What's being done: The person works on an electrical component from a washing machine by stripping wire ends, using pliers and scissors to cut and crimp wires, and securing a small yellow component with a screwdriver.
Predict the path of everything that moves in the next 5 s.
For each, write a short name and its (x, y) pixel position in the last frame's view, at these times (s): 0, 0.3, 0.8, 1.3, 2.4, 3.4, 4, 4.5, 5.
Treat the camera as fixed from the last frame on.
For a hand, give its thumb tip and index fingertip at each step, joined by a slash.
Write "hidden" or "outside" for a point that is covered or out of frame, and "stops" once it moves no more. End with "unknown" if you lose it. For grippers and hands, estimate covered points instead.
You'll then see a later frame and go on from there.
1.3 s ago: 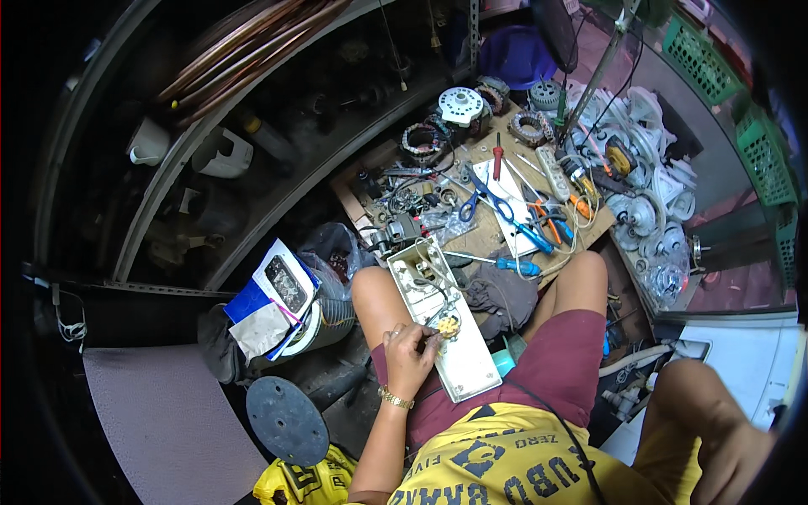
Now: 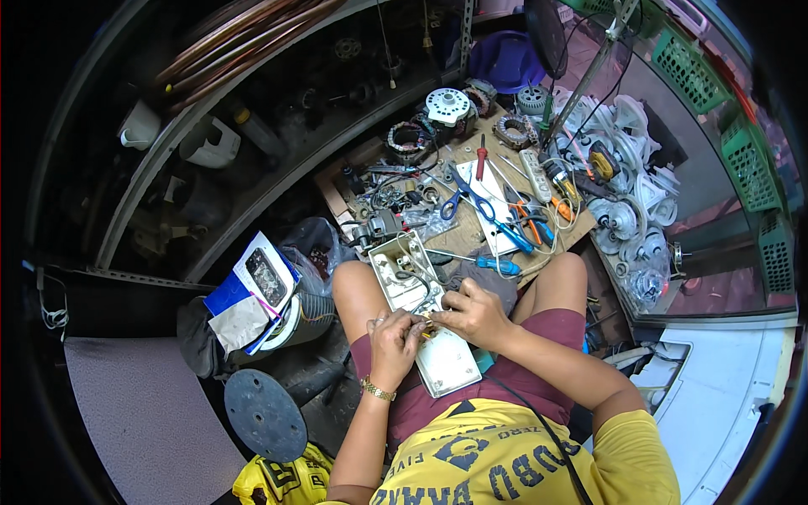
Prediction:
right hand: (437, 330)/(439, 315) (430, 323)/(433, 318) (451, 304)/(454, 301) (442, 311)/(444, 306) (438, 320)/(437, 315) (447, 306)/(452, 301) (439, 313)/(435, 305) stops

